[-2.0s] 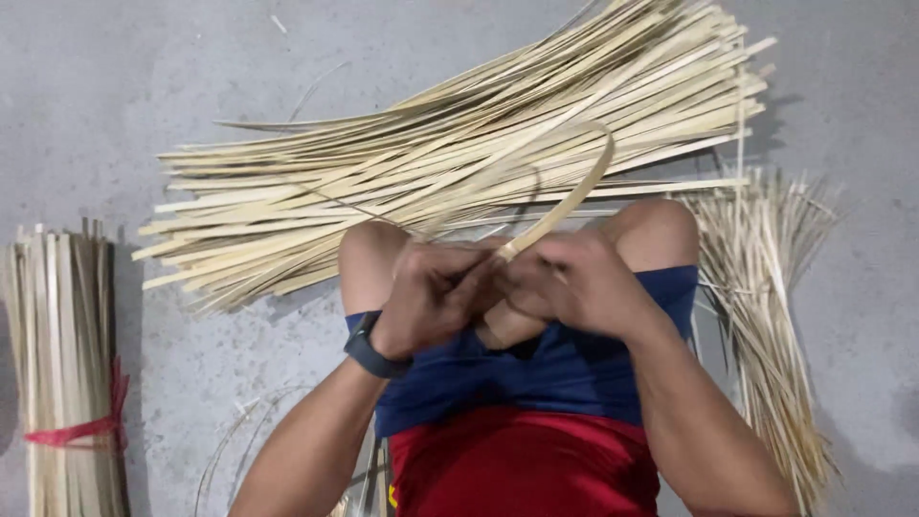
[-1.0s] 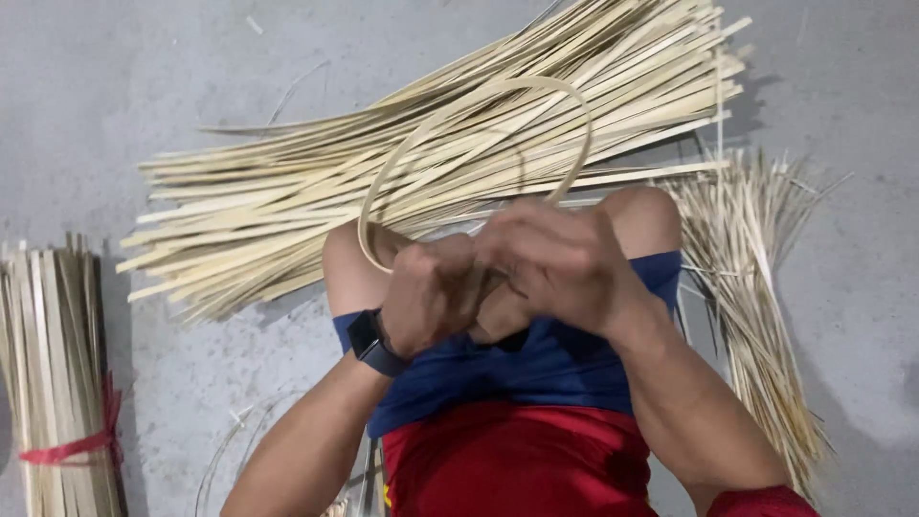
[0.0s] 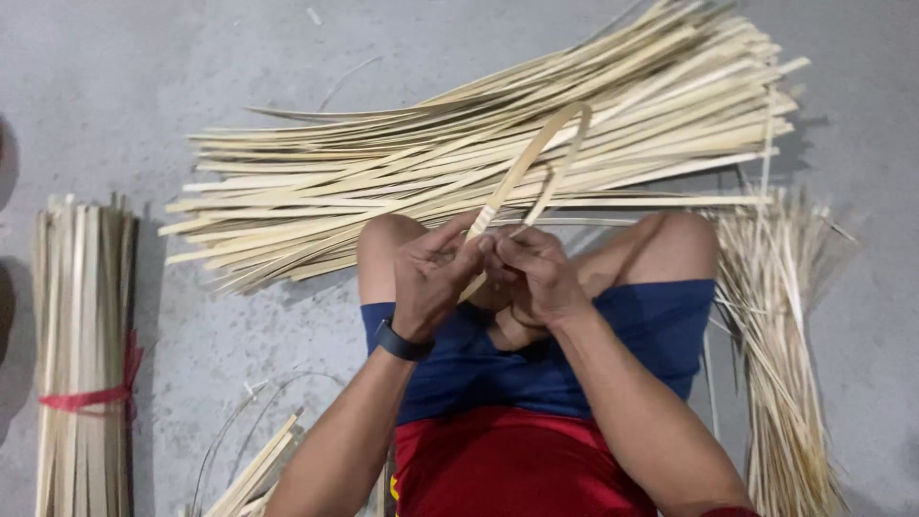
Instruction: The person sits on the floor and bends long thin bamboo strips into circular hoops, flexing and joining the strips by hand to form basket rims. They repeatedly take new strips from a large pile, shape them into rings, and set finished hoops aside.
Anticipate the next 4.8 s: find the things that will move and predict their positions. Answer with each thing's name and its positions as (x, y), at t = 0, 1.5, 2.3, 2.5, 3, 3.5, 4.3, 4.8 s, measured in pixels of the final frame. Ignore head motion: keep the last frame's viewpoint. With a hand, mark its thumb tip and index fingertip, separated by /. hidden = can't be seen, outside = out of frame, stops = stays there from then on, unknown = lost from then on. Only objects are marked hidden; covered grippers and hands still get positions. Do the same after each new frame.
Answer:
bamboo hoop: (524, 194) (466, 363) (457, 364) (451, 368) (500, 367) (551, 314) (551, 310) (623, 227)
thin bamboo binding strip: (484, 223) (533, 273) (530, 262) (529, 263) (521, 249) (544, 255) (556, 282) (540, 148)
left hand: (483, 242)/(482, 206) (506, 270)/(511, 263) (518, 253)/(523, 263) (505, 258)/(519, 260) (518, 232)/(505, 253) (524, 249)/(533, 227) (532, 249)/(545, 228) (514, 164)/(513, 170)
right hand: (503, 243)/(491, 245) (529, 252)/(535, 248) (541, 261)/(541, 253) (539, 261)/(542, 253) (550, 265)/(542, 251) (560, 248)/(544, 283) (556, 315)/(574, 356) (536, 90)/(531, 109)

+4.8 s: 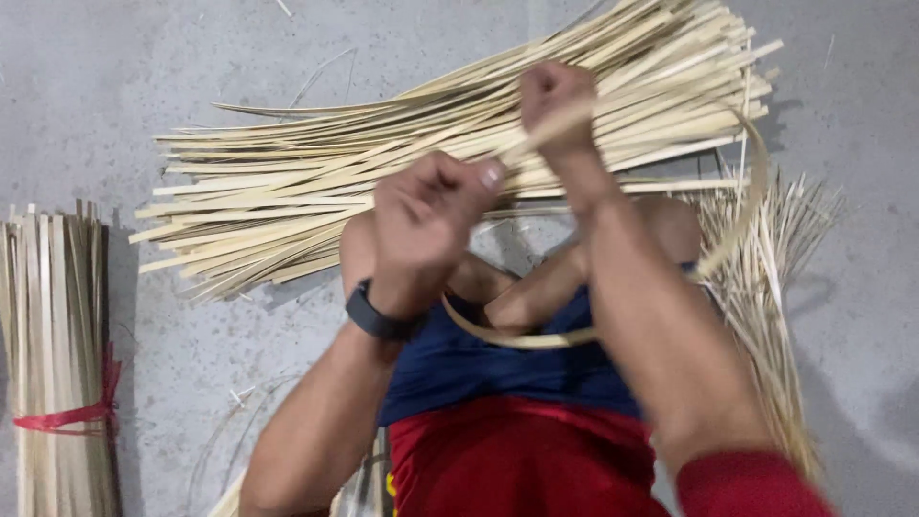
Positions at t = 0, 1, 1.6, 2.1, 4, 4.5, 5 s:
bamboo hoop: (600, 223) (554, 331) (523, 188) (484, 236) hidden hidden hidden
long narrow bamboo strip: hidden hidden hidden hidden (494, 291) (521, 267) (492, 165)
left hand: (492, 164)/(492, 170) (459, 150)/(460, 238) (383, 131)/(396, 155) (371, 187)/(379, 198) (246, 255)/(244, 257) (142, 203)/(162, 183) (260, 155)/(270, 153)
right hand: (510, 94)/(506, 112) (475, 237)/(521, 219) (676, 134)/(628, 151) (590, 151)/(578, 164) unknown

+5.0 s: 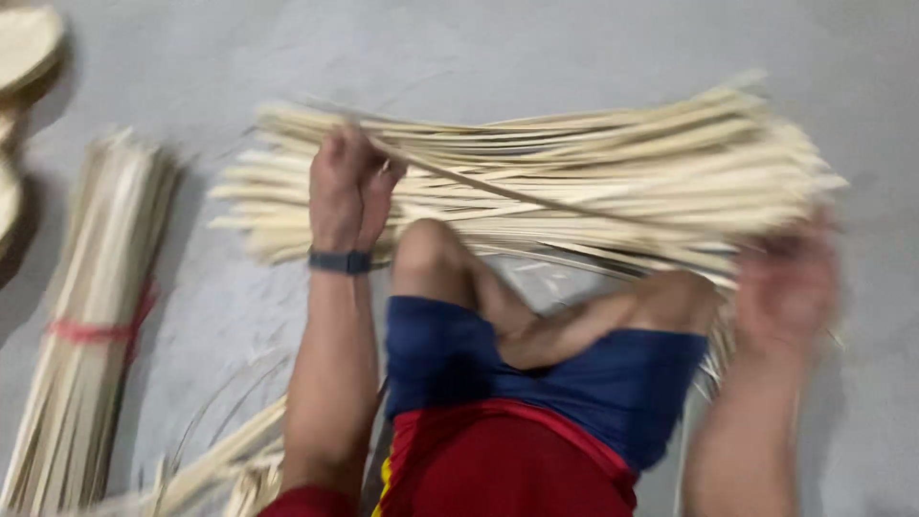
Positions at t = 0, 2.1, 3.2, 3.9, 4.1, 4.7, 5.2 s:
long narrow bamboo strip: (553, 205) outside outside stops
flat bamboo rim strip: hidden hidden (650, 380) (572, 329) (564, 332) (570, 341) (576, 337)
left hand: (353, 142)/(361, 142) (508, 234)/(506, 224) (312, 264)/(316, 262) (559, 260)/(579, 260) (594, 285)/(581, 305) (588, 310)/(581, 322) (571, 311)/(578, 327)
right hand: (820, 242)/(806, 229) outside outside (648, 312)/(596, 293) (627, 321)/(572, 305) (623, 326)/(617, 310) (642, 324)/(638, 314)

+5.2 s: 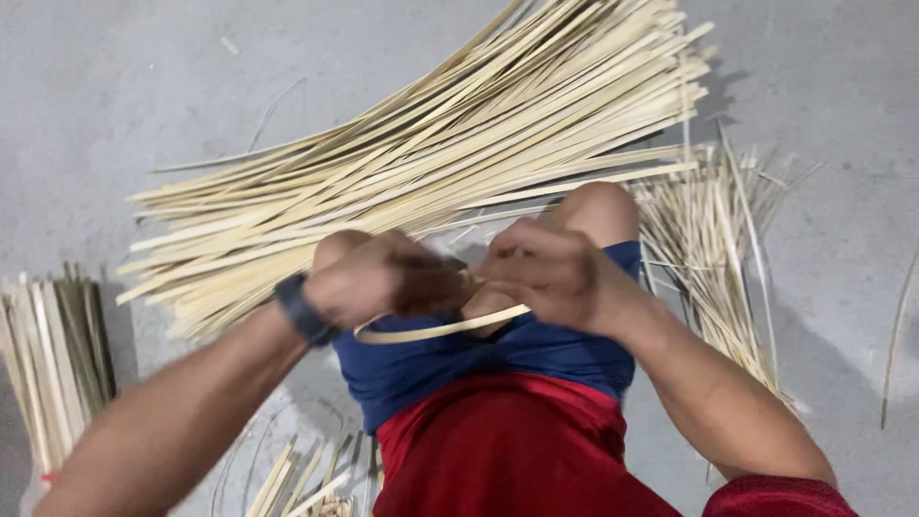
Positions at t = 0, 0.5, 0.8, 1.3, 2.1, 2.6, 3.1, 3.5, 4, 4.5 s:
flat bamboo rim strip: (452, 304) (432, 176) (395, 167) (411, 176) (429, 217) (515, 209) (448, 198) (430, 202) (510, 196) (449, 183)
thin bamboo binding strip: hidden hidden hidden (475, 233) (419, 190) (499, 186) (405, 243) (402, 236) (421, 300) (413, 232)
left hand: (436, 283)/(452, 294) (379, 243)/(399, 244) (380, 236)/(398, 234) (387, 240)/(406, 241) (445, 249)/(455, 242) (452, 261)/(467, 271) (428, 259)/(436, 251) (443, 259)/(444, 259) (450, 243)/(462, 244) (429, 249)/(439, 235)
right hand: (510, 263)/(498, 256) (681, 150)/(693, 153) (577, 172)/(575, 166) (524, 236)/(528, 233) (438, 210)/(452, 192) (494, 199)/(502, 214) (458, 263)/(436, 251) (370, 172)/(384, 190) (542, 228)/(525, 240) (446, 228)/(438, 222)

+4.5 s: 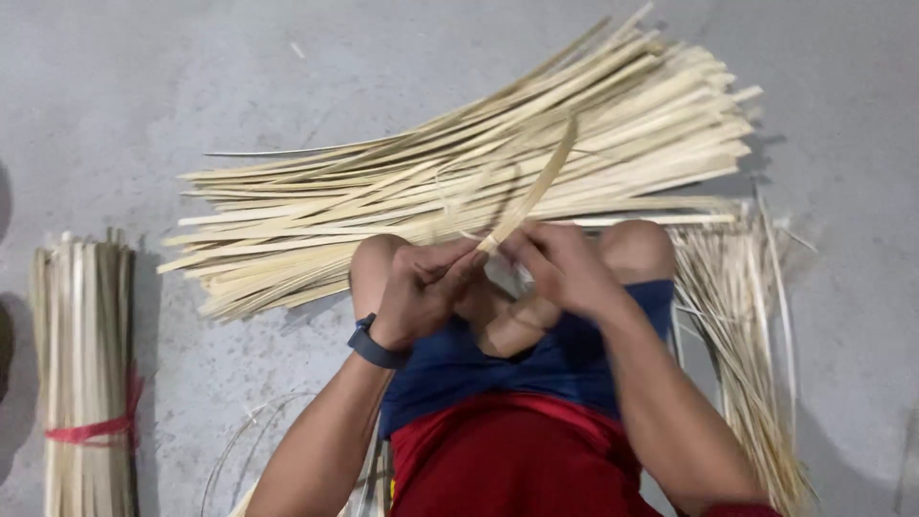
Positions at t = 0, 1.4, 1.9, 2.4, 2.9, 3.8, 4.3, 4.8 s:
flat bamboo rim strip: (517, 194) (510, 172) (494, 181) (555, 157) (526, 226) (462, 332) (530, 256) (508, 258)
thin bamboo binding strip: (474, 237) (482, 403) (468, 160) (555, 172) (498, 197) (448, 173) (369, 106) (524, 315)
left hand: (489, 256)/(498, 243) (472, 240)/(487, 240) (492, 260)/(506, 237) (490, 235)/(479, 205) (469, 240)/(470, 225) (491, 210)/(491, 232) (440, 173)/(437, 185) (487, 220)/(493, 205)
right hand: (506, 237)/(498, 230) (513, 272)/(508, 257) (521, 242)/(519, 240) (505, 219)/(484, 215) (487, 232)/(476, 224) (518, 218)/(520, 211) (665, 184)/(646, 179) (502, 224)/(504, 255)

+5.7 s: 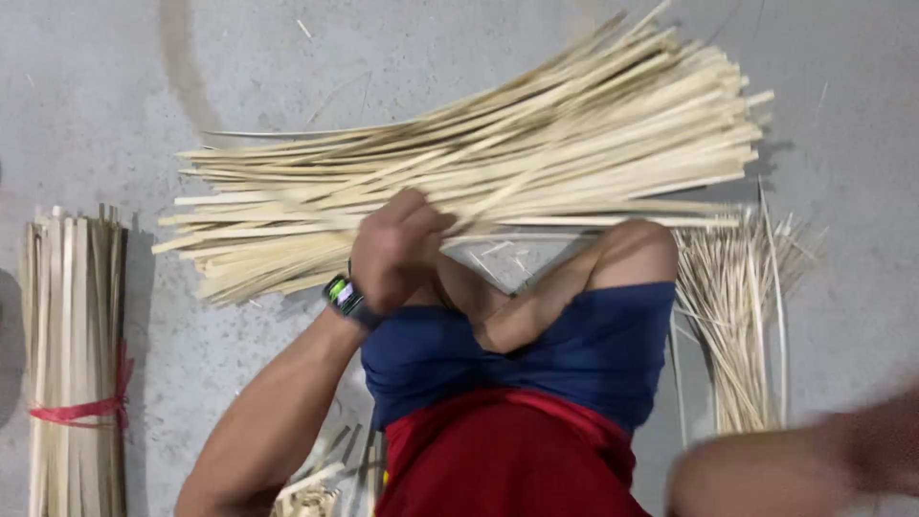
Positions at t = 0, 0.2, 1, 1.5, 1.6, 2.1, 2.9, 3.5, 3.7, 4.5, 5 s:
flat bamboo rim strip: (381, 122) (494, 159) (572, 350) (546, 270) (549, 270) (526, 285) hidden hidden hidden hidden hidden
thin bamboo binding strip: hidden hidden (438, 314) (738, 110) (720, 147) (654, 150) (616, 137) (670, 196) (748, 217) (802, 188) (856, 160)
flat bamboo rim strip: hidden hidden hidden hidden hidden hidden hidden hidden (499, 184) (618, 335) (531, 365)
left hand: (457, 231)/(468, 227) (465, 203)/(457, 181) (466, 166)/(476, 262) (422, 180)/(429, 222) (425, 181)/(426, 225) (424, 198)/(425, 238) (437, 232)/(436, 223) (432, 223)/(427, 217) (434, 209)/(430, 206) (261, 337)/(269, 333) (221, 243)/(240, 231)
right hand: (642, 419)/(622, 422) (742, 194)/(722, 188) (484, 252)/(527, 240) (669, 155)/(643, 190) (672, 159)/(657, 193) (612, 162)/(628, 201) (582, 175)/(567, 193) (631, 238)/(612, 250) (686, 247)/(660, 251) unknown

